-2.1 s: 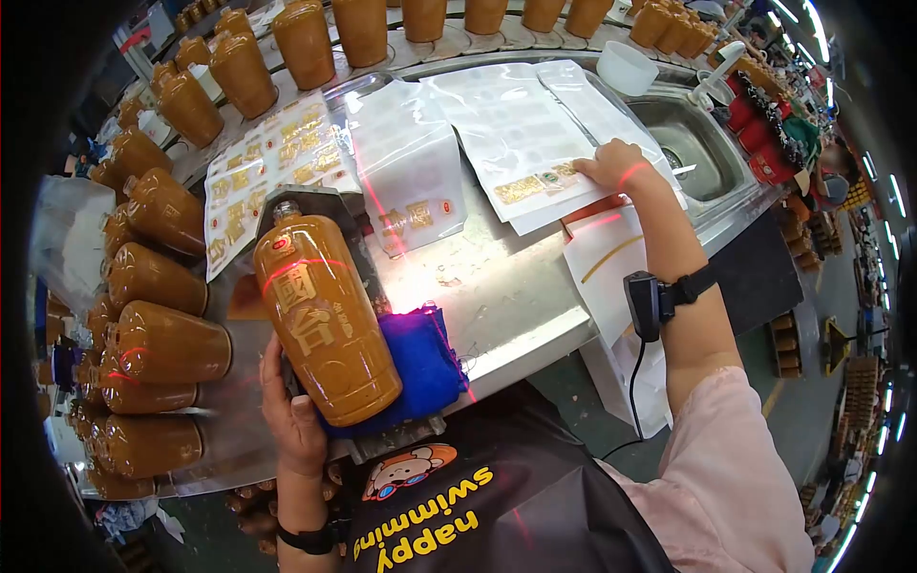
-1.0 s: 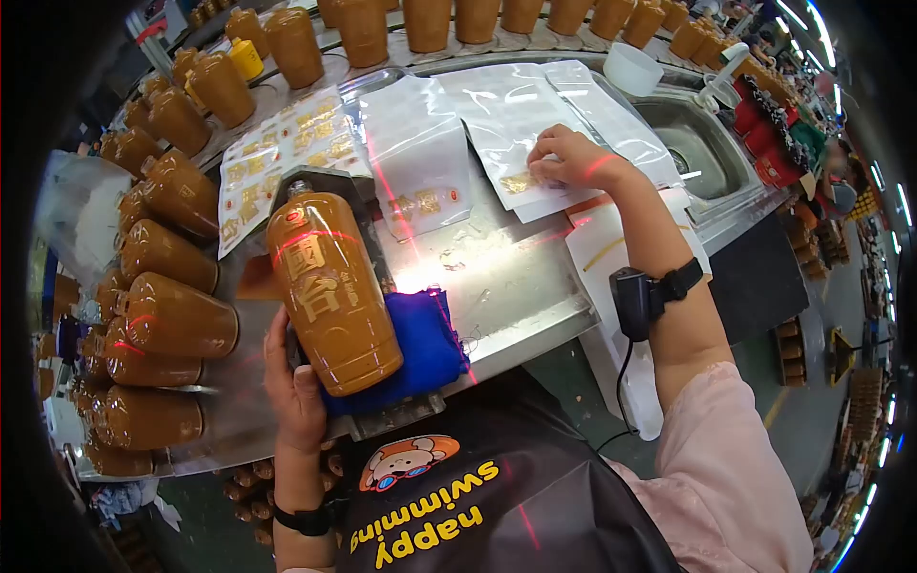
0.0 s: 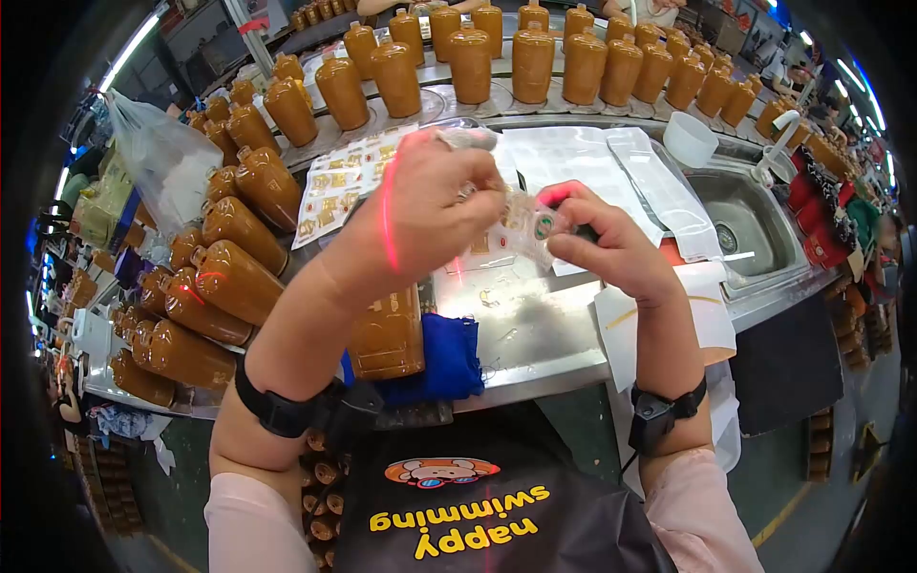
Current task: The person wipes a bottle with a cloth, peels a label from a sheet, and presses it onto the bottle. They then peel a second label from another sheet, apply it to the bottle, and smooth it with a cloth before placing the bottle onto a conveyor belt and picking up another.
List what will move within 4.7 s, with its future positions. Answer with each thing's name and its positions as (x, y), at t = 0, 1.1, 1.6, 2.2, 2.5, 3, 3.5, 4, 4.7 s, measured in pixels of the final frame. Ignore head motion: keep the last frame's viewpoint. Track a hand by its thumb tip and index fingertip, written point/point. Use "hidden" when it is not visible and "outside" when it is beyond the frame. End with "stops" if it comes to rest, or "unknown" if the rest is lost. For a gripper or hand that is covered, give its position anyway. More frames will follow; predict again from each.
gold label strip with green emblem: (530, 222) (506, 186) (381, 342) (393, 333) (392, 334) (392, 332) (395, 332) stops
green scraper card: (585, 232) hidden (438, 327) (449, 321) (455, 318) stops
left hand: (494, 205)/(486, 208) (329, 246)/(334, 220) (331, 355)/(334, 359) (336, 332)/(341, 343) stops
right hand: (548, 247)/(552, 240) (491, 180)/(506, 172) (396, 339)/(417, 334) (410, 330)/(425, 328) (417, 328)/(432, 326) (417, 325)/(433, 326) stops

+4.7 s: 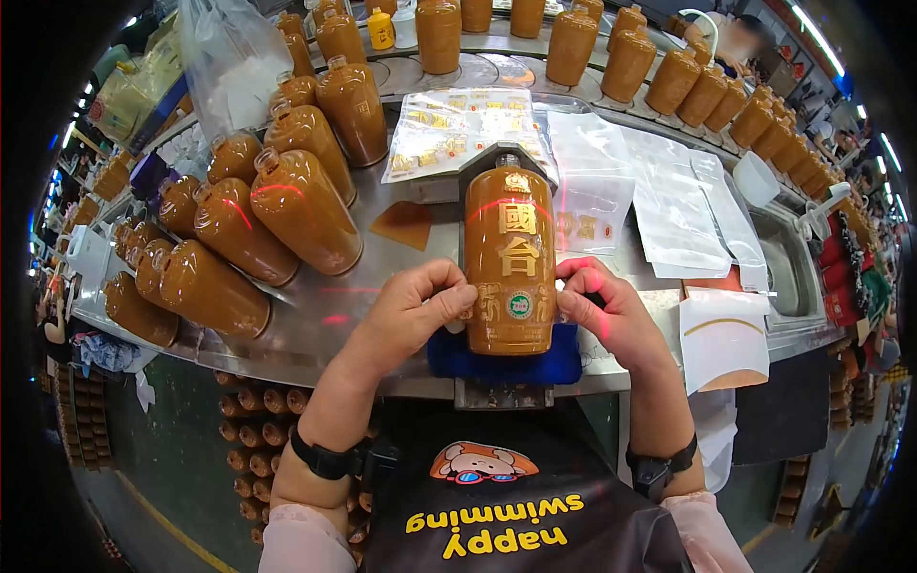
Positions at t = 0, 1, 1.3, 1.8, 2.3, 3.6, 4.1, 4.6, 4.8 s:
green scraper card: (595, 299) (570, 303) (577, 303) (570, 305) (569, 305) (565, 304) (568, 305) stops
left hand: (473, 290)/(465, 305) (501, 329)/(457, 245) (501, 362)/(460, 258) (468, 293)/(458, 250) (492, 361)/(460, 291) (526, 383)/(490, 300) (501, 366)/(460, 292) (515, 364)/(479, 282) (519, 355)/(481, 261)
right hand: (558, 301)/(568, 308) (537, 323)/(556, 241) (547, 323)/(564, 240) (537, 313)/(555, 239) (536, 311)/(554, 237) (536, 312)/(555, 236) (536, 312)/(556, 236) (539, 311)/(556, 241) (547, 311)/(558, 242)

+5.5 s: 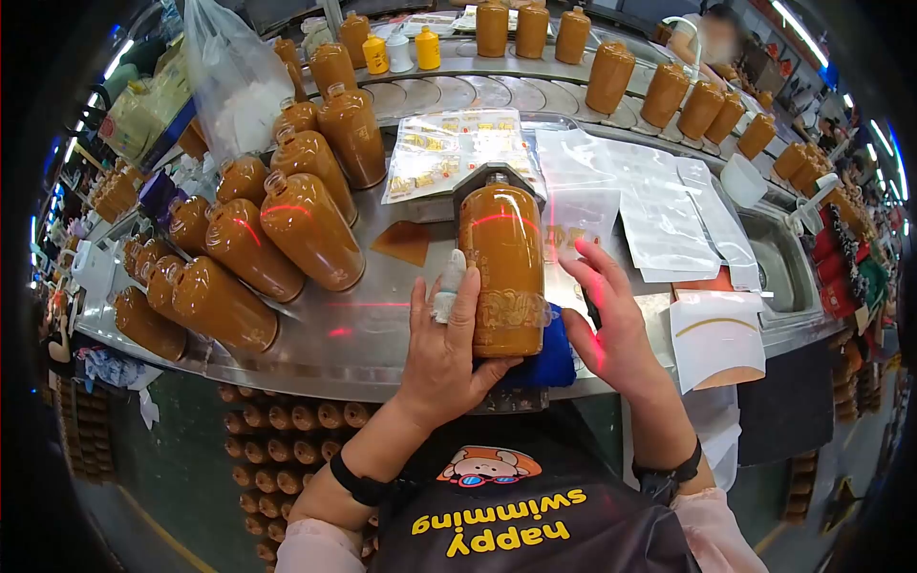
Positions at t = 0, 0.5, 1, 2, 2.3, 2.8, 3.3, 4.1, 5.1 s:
gold label strip with green emblem: (509, 308) (508, 307) (511, 307) (513, 308) (504, 308) (525, 309) (499, 309) (488, 313) (509, 308)
green scraper card: (592, 311) (579, 312) (573, 310) (572, 307) (559, 307) (561, 322) (552, 270) (546, 333) (526, 269)
left hand: (518, 360)/(470, 271) (491, 320)/(454, 252) (499, 298)/(457, 242) (499, 298)/(459, 240) (499, 298)/(458, 240) (520, 353)/(510, 289) (507, 354)/(456, 272) (515, 357)/(459, 269) (508, 355)/(447, 271)
right hand: (563, 313)/(564, 270) (541, 321)/(550, 306) (541, 311)/(547, 305) (540, 346)/(538, 295) (564, 286)/(565, 265) (565, 299)/(561, 292) (554, 303)/(554, 283) (551, 339)/(555, 312) (522, 312)/(511, 289)

